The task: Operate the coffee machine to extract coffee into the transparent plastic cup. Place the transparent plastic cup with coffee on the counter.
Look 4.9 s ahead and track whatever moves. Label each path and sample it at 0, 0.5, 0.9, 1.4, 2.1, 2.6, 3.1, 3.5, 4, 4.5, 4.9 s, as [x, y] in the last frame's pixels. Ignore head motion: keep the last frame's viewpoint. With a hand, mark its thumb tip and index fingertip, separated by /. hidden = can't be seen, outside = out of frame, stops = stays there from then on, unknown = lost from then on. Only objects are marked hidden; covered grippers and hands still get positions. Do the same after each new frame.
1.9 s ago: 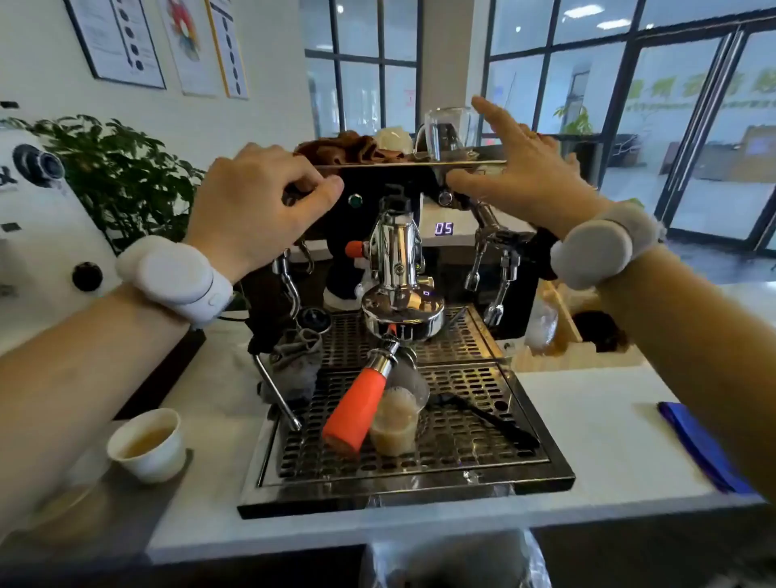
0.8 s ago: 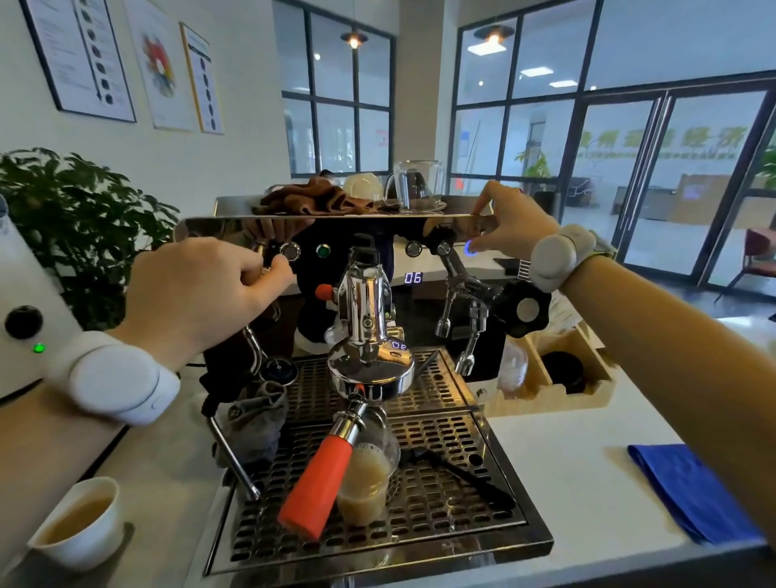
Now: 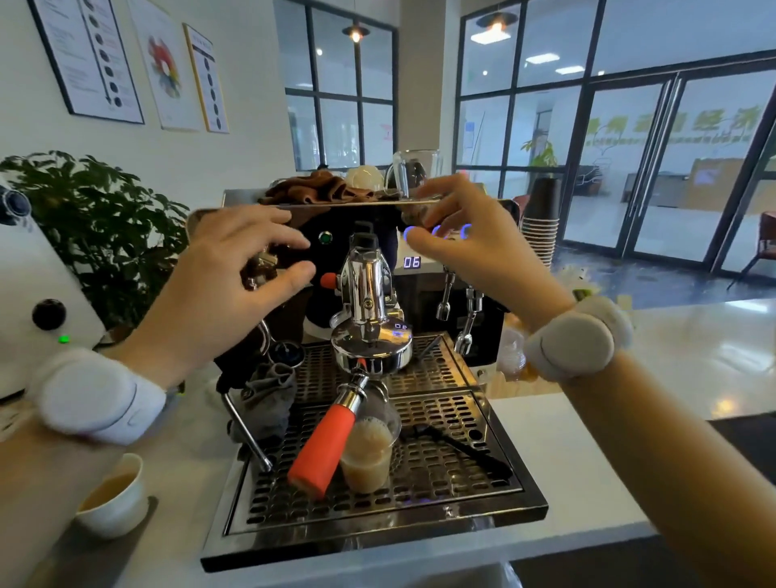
transparent plastic cup: [367, 450] [367, 450] [367, 450] [368, 444] [373, 441] [393, 475] [539, 479] [689, 484] [770, 438] [741, 378] [714, 348]
left hand: [308, 268]/[306, 245] [296, 372]/[301, 334] [331, 481]/[315, 406] [367, 478]/[349, 417] [371, 466]/[359, 412] [389, 516]/[385, 441] [577, 536]/[536, 439] [747, 535]/[677, 439] outside outside/[743, 347] [755, 346]/[715, 322]
right hand: [406, 228]/[413, 192] [400, 372]/[420, 313] [399, 465]/[404, 392] [368, 474]/[374, 417] [372, 465]/[381, 406] [396, 507]/[405, 445] [555, 521]/[564, 450] [727, 518]/[724, 451] outside [767, 388]/[768, 358] [741, 356]/[731, 330]

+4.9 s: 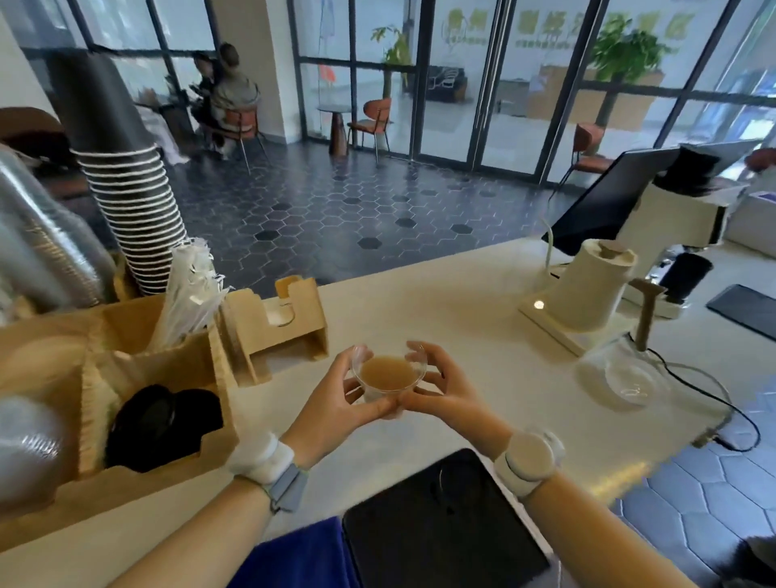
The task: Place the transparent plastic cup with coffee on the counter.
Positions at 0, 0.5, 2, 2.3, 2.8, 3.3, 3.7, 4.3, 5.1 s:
transparent plastic cup: [389, 376] [384, 314] [337, 307] [336, 304] [336, 304] [336, 304] hidden hidden hidden
left hand: [401, 402]/[375, 345] [405, 317]/[365, 286] [352, 299]/[327, 295] [371, 304]/[363, 311] [292, 386]/[281, 368] unknown
right hand: [399, 404]/[405, 350] [403, 321]/[397, 286] [354, 306]/[354, 275] [391, 308]/[388, 273] [358, 388]/[335, 340] unknown

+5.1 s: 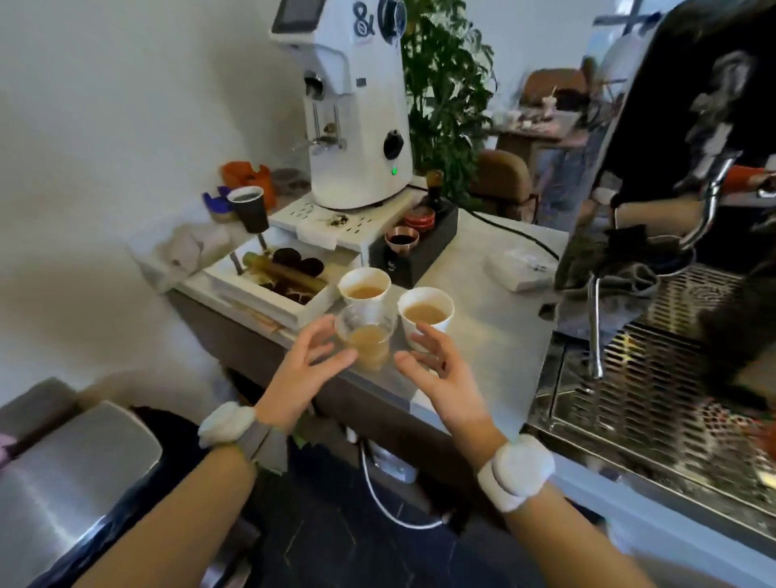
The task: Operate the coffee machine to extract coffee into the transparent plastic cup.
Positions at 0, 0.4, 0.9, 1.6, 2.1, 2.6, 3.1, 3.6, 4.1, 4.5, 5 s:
transparent plastic cup: [367, 339] [367, 339] [369, 331] [609, 397] outside outside outside stops
left hand: [356, 348]/[338, 313] [363, 356]/[352, 311] [360, 355]/[359, 309] [604, 436]/[602, 355] outside/[759, 413] outside outside outside unknown
right hand: [394, 357]/[412, 323] [372, 365]/[389, 324] [366, 350]/[389, 316] [601, 427]/[648, 384] outside outside outside outside unknown

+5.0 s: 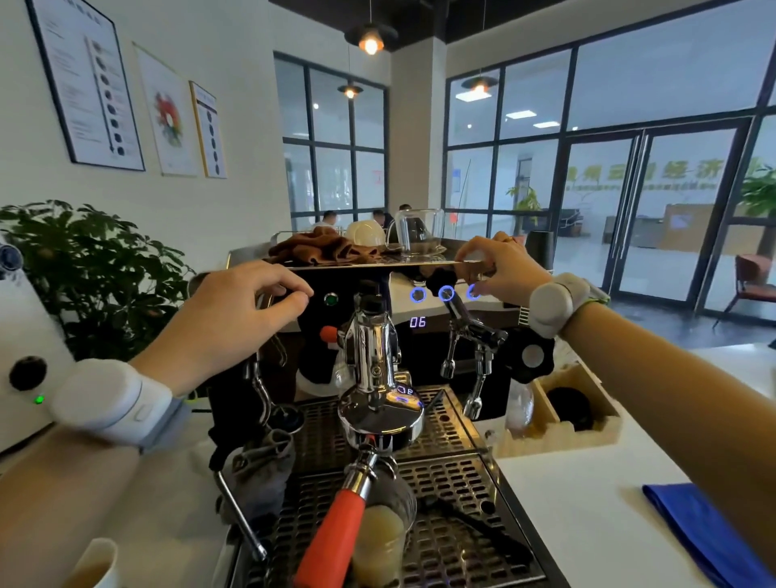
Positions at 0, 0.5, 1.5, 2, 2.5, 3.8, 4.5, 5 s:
left hand: [306, 292]/[315, 294] [309, 298]/[316, 304] [307, 297]/[313, 280] [307, 298]/[315, 290] [306, 297]/[316, 286] [340, 319]/[352, 291] [303, 462]/[312, 429] [362, 583]/[348, 494]
right hand: [473, 286]/[457, 258] [473, 291]/[473, 256] [475, 286]/[475, 249] [476, 287]/[475, 248] [481, 286]/[477, 248] [405, 264]/[417, 218] [426, 445]/[440, 374] [392, 572]/[401, 478]

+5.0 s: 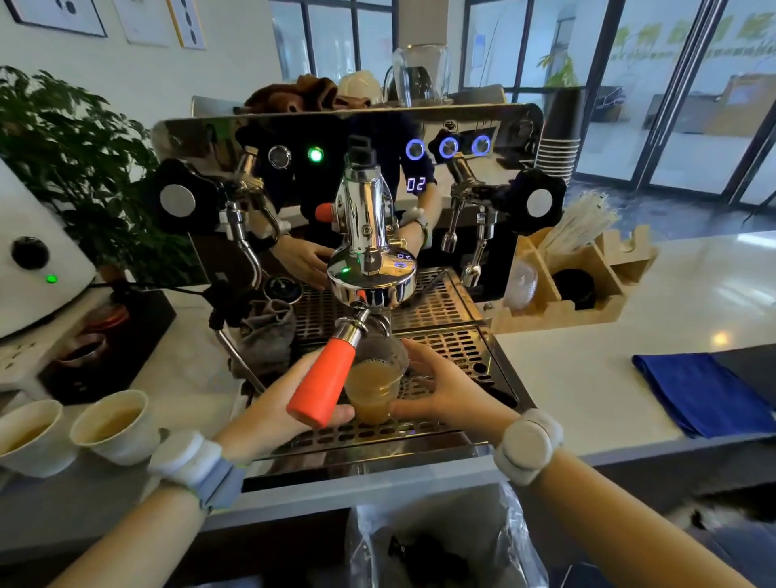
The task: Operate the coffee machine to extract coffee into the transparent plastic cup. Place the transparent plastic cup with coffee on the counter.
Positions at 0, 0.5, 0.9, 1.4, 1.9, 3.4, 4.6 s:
transparent plastic cup: [373, 382] [375, 378] [390, 388] [510, 401] outside [765, 253] [694, 243]
left hand: [357, 417]/[344, 351] [376, 405]/[368, 350] [386, 422]/[379, 352] [512, 443]/[501, 364] outside/[735, 347] outside/[734, 240] [709, 249]/[676, 238]
right hand: [385, 411]/[396, 340] [385, 398]/[385, 348] [397, 413]/[400, 363] [511, 430]/[518, 377] [766, 406]/outside outside/[768, 244] [706, 251]/[698, 232]

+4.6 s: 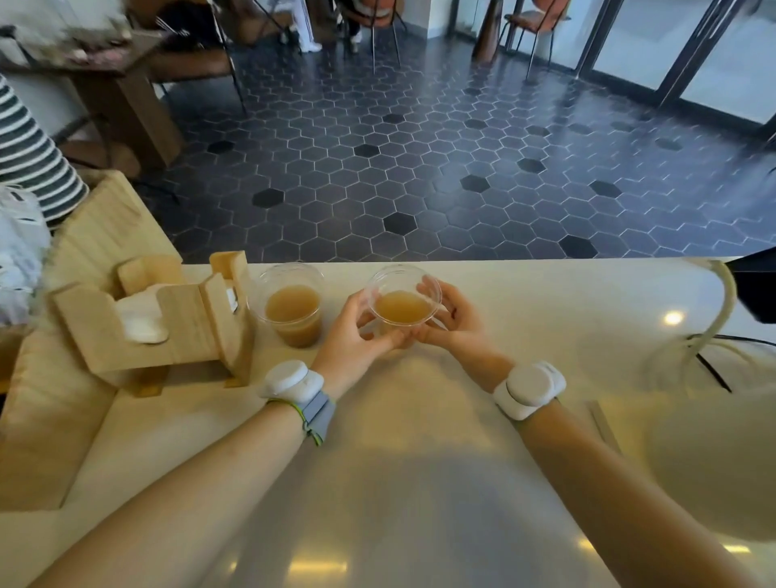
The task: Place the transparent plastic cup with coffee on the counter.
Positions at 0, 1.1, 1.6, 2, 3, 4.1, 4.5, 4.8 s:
left hand: [410, 330]/[380, 285] [98, 521]/[71, 396] unknown
right hand: [406, 332]/[419, 282] [194, 461]/[205, 339] unknown

